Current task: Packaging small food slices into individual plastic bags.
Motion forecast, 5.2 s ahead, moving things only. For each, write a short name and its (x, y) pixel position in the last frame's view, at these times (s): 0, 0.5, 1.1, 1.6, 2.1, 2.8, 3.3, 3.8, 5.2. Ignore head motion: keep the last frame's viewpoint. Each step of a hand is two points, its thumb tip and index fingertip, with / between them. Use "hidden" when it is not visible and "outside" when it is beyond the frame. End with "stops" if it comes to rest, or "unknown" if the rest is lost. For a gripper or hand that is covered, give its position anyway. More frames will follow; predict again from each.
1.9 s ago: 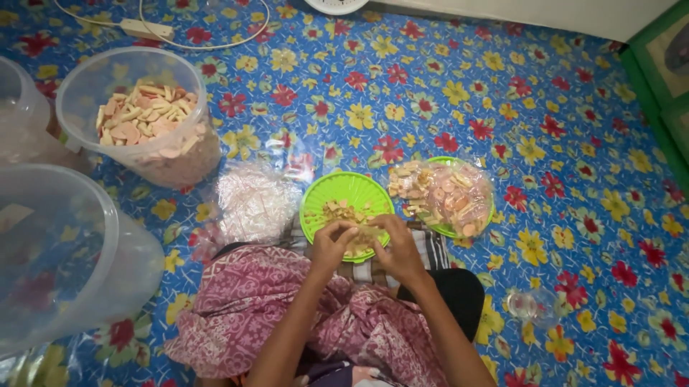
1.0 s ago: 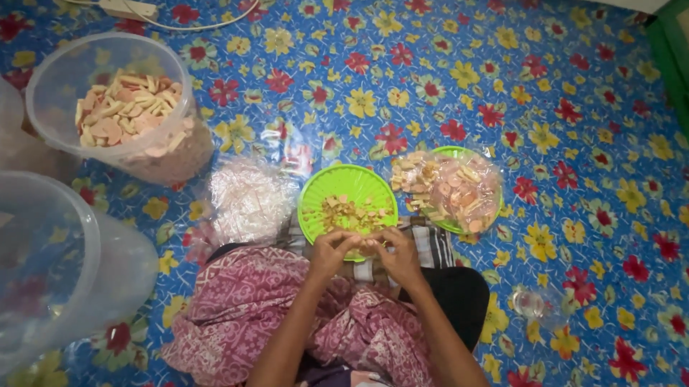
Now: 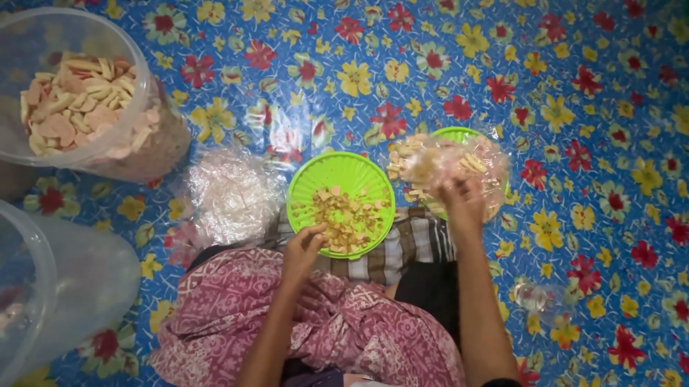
small clear plastic bag: (433, 168) (414, 165) hidden hidden hidden hidden hidden hidden hidden
small clear plastic bag: hidden hidden hidden (218, 220) (286, 243) (340, 247) (342, 247) (344, 260) (347, 268)
left hand: (320, 236)/(322, 226) (303, 252)/(304, 244) (222, 248)/(218, 237) (247, 242)/(235, 225) (282, 247)/(278, 243) (330, 256)/(325, 260) (323, 243)/(330, 248) (321, 259)/(321, 247) (351, 282)/(343, 286)
right hand: (446, 182)/(448, 177) (407, 229)/(411, 216) (379, 262)/(380, 247) (378, 270)/(378, 256) (365, 262)/(361, 252) (356, 243)/(352, 237) (360, 253)/(360, 249) (365, 269)/(365, 264) (364, 279)/(354, 283)

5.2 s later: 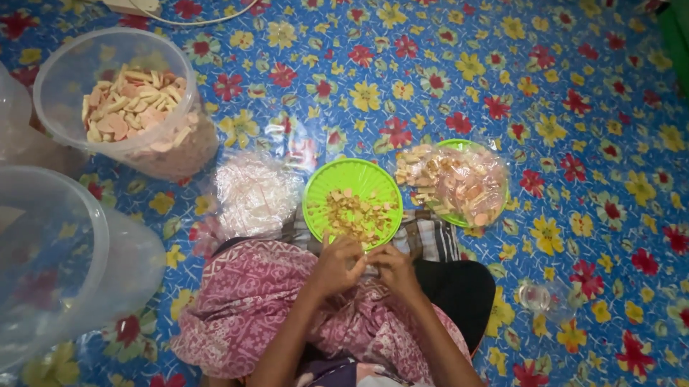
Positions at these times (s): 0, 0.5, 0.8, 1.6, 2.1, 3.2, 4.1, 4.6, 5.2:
small clear plastic bag: (361, 249) (365, 244) (362, 237) (343, 217) (324, 208) (332, 214) (336, 214) (338, 216) (360, 225)
left hand: (365, 261)/(357, 265) (362, 256)/(359, 235) (360, 252)/(359, 235) (337, 231)/(331, 221) (324, 221)/(318, 211) (324, 224)/(317, 215) (325, 223)/(320, 216) (329, 229)/(324, 219) (352, 234)/(353, 218)
right hand: (376, 262)/(366, 264) (378, 249)/(373, 246) (371, 249)/(365, 241) (368, 207)/(364, 204) (308, 187)/(318, 186) (352, 222)/(346, 210) (376, 224)/(372, 217) (363, 222)/(361, 213) (367, 229)/(367, 217)

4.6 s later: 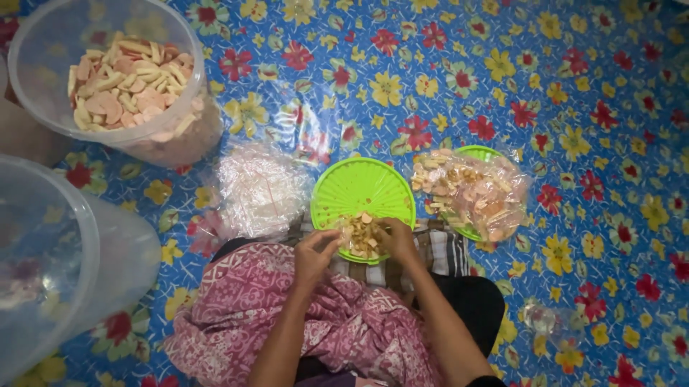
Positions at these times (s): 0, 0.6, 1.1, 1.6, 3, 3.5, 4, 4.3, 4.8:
small clear plastic bag: (353, 232) (378, 247) (388, 256) (365, 236) (391, 266) (393, 269) (390, 261) (376, 247) (358, 241)
left hand: (342, 246)/(338, 235) (370, 257)/(372, 241) (382, 258)/(386, 244) (358, 245)/(357, 231) (389, 272)/(387, 256) (389, 274)/(388, 258) (388, 272)/(387, 256) (366, 257)/(361, 244) (347, 253)/(340, 242)
right hand: (376, 234)/(374, 224) (385, 250)/(385, 236) (401, 257)/(398, 242) (377, 238)/(373, 232) (393, 274)/(397, 273) (395, 282)/(397, 275) (396, 270)/(395, 266) (401, 246)/(396, 240) (373, 255)/(370, 235)

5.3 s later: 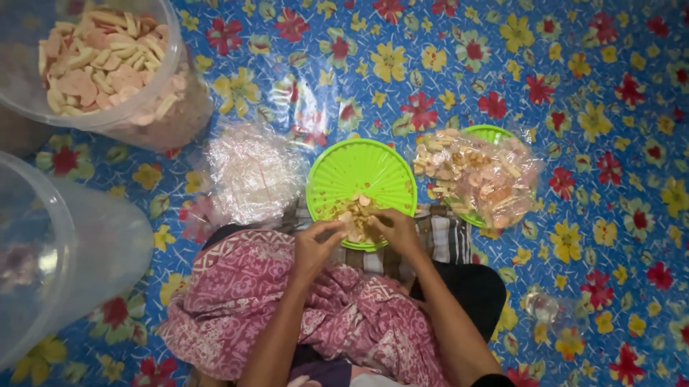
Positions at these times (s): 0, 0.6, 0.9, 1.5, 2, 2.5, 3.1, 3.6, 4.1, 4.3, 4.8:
small clear plastic bag: (355, 225) (374, 233) (380, 243) (386, 254) (376, 240) (368, 226) (358, 218) (363, 222) (373, 239) (376, 243) (381, 246)
left hand: (345, 238)/(340, 226) (368, 249)/(368, 233) (375, 258)/(373, 242) (391, 271)/(388, 247) (380, 259)/(376, 232) (364, 237)/(360, 217) (353, 232)/(349, 215) (354, 236)/(350, 219) (371, 254)/(373, 236) (379, 260)/(379, 241) (389, 264)/(378, 233)
right hand: (370, 221)/(370, 212) (391, 234)/(391, 220) (398, 242)/(398, 228) (392, 256)/(394, 242) (385, 245)/(387, 237) (387, 217)/(385, 211) (369, 232)/(367, 219) (378, 229)/(377, 215) (387, 249)/(382, 235) (386, 251)/(387, 234) (390, 249)/(391, 233)

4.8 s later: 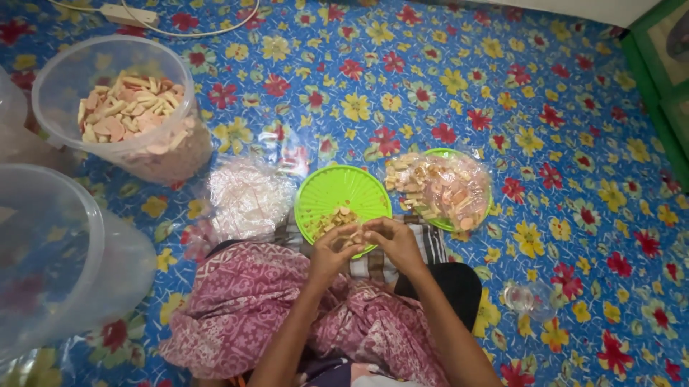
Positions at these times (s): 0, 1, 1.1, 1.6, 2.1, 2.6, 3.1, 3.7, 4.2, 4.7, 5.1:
small clear plastic bag: (356, 236) (346, 225) (346, 225) (347, 227) (351, 235) (358, 248) (391, 220) hidden hidden hidden hidden
small clear plastic bag: hidden hidden hidden hidden hidden hidden hidden hidden hidden (274, 208) (308, 203)
left hand: (365, 251)/(353, 226) (344, 224)/(332, 203) (344, 223)/(335, 204) (341, 221)/(339, 216) (347, 232)/(344, 228) (350, 243)/(347, 244) (329, 246)/(333, 239) (291, 240)/(291, 232) (283, 239)/(285, 230) stops
right hand: (364, 237)/(364, 224) (356, 229)/(354, 211) (357, 230)/(351, 212) (356, 231)/(357, 215) (357, 234)/(354, 227) (369, 250)/(369, 248) (401, 223)/(400, 214) (386, 202)/(388, 193) (298, 197)/(300, 191) (286, 206)/(289, 203) (334, 196)/(336, 199)

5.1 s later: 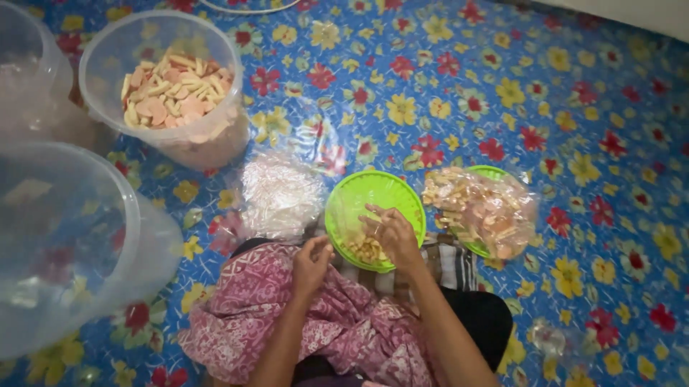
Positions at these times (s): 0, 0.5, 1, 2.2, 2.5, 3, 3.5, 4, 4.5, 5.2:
small clear plastic bag: (355, 220) (396, 244) (427, 249) (392, 244) (384, 242) (384, 253) (379, 262) (378, 263) (379, 259) (364, 243)
left hand: (328, 250)/(326, 239) (376, 255)/(375, 253) (332, 238)/(330, 234) (388, 238)/(382, 236) (377, 237)/(342, 218) (396, 276)/(390, 267) (384, 280)/(382, 279) (394, 285)/(390, 289) (394, 301)/(390, 275) (363, 264)/(355, 249)
right hand: (384, 217)/(384, 220) (443, 246)/(441, 250) (469, 259)/(467, 258) (398, 259)/(397, 254) (405, 257)/(405, 251) (393, 276)/(395, 270) (395, 284)/(399, 281) (406, 292)/(398, 293) (403, 289)/(395, 285) (390, 239)/(384, 222)

